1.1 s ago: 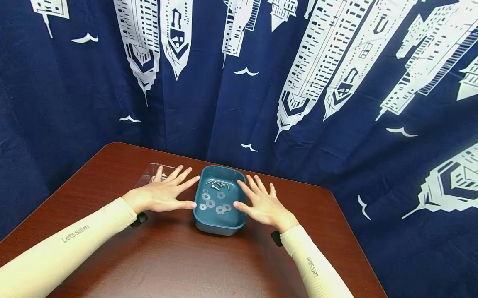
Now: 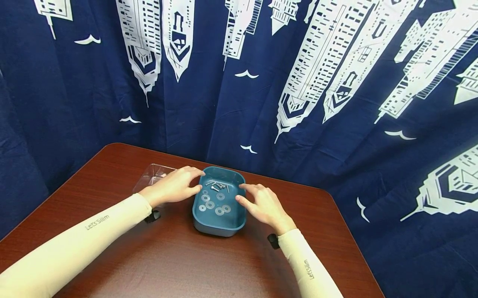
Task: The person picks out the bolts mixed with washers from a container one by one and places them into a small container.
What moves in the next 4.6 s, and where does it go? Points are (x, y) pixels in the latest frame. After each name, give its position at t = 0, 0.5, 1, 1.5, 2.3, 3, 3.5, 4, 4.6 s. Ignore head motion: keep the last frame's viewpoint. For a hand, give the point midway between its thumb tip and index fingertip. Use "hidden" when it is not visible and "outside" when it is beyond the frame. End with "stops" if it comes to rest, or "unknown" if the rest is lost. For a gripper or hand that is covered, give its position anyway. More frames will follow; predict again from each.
right hand: (243, 191) (243, 191) (244, 189) (241, 178) (231, 163) (225, 167) (222, 169) (220, 176) (220, 184)

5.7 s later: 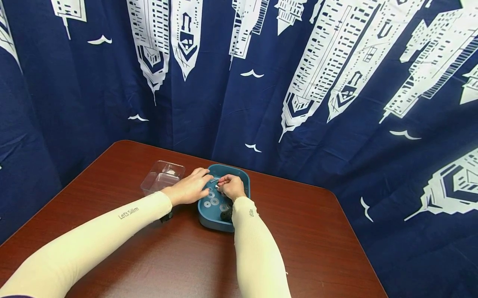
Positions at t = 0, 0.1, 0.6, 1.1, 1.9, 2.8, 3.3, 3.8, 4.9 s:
silver bolt: (219, 186) (219, 186) (219, 186) (219, 187) (219, 186) (220, 184) (222, 178) (219, 172) (214, 168)
left hand: (216, 184) (216, 184) (216, 184) (216, 184) (216, 185) (216, 185) (216, 184) (212, 180) (176, 166)
right hand: (223, 186) (223, 186) (224, 186) (224, 185) (223, 186) (225, 182) (227, 178) (224, 171) (219, 168)

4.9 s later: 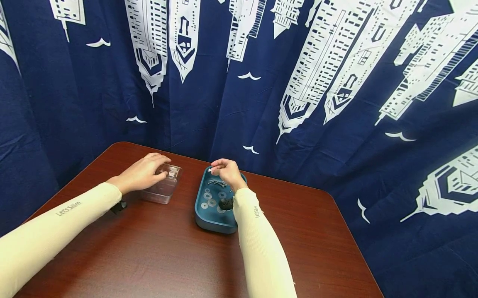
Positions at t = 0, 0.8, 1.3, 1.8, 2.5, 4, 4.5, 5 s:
silver bolt: (211, 169) (205, 164) (196, 161) (188, 160) (173, 162) (170, 193) stops
left hand: (174, 167) (159, 170) (159, 169) (160, 170) stops
right hand: (217, 169) (210, 164) (201, 161) (192, 160) (179, 164) (176, 170) (178, 168) (185, 167)

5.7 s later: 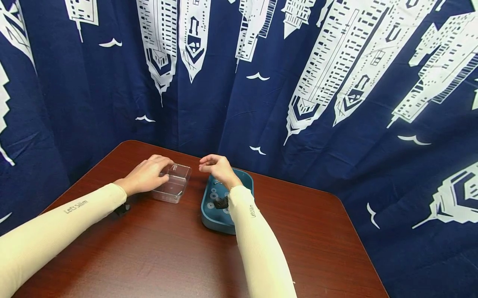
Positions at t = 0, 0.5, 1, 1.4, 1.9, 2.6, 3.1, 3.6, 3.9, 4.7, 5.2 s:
left hand: (176, 170) (189, 168) (201, 168) (211, 170) (219, 175) (220, 181) stops
right hand: (205, 166) (215, 167) (225, 169) (229, 172) (233, 174) (233, 176) (229, 180) (227, 180) (229, 181) (227, 185) (227, 185)

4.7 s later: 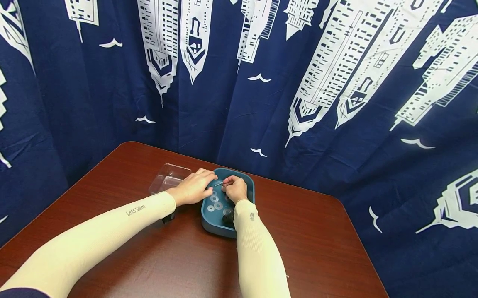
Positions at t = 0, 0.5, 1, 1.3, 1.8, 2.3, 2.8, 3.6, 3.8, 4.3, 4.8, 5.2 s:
small thin bolt: (224, 186) (224, 186) (224, 185) (224, 184) (226, 183) (227, 180) (226, 175) (219, 171) (216, 170) (207, 169) (202, 168) (199, 169)
left hand: (220, 184) (220, 184) (220, 184) (220, 184) (220, 184) (220, 184) (220, 184) (213, 178) (206, 175) (192, 173) (181, 170) (175, 171)
right hand: (228, 187) (228, 187) (227, 186) (227, 185) (230, 183) (231, 179) (230, 174) (223, 170) (220, 169) (212, 169) (207, 168) (204, 168)

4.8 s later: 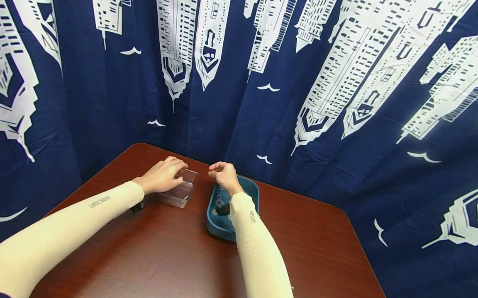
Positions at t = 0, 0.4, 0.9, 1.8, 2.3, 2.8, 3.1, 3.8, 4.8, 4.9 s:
small thin bolt: (210, 171) (207, 172) (205, 171) (192, 170) (186, 172) (173, 201) stops
left hand: (190, 172) (184, 173) (179, 175) (179, 176) (180, 176) (180, 176) (179, 176) (179, 175) (198, 174) (200, 174)
right hand: (214, 172) (212, 172) (210, 170) (197, 171) (191, 173) (193, 173) (196, 171) (209, 170) (229, 176) (231, 177)

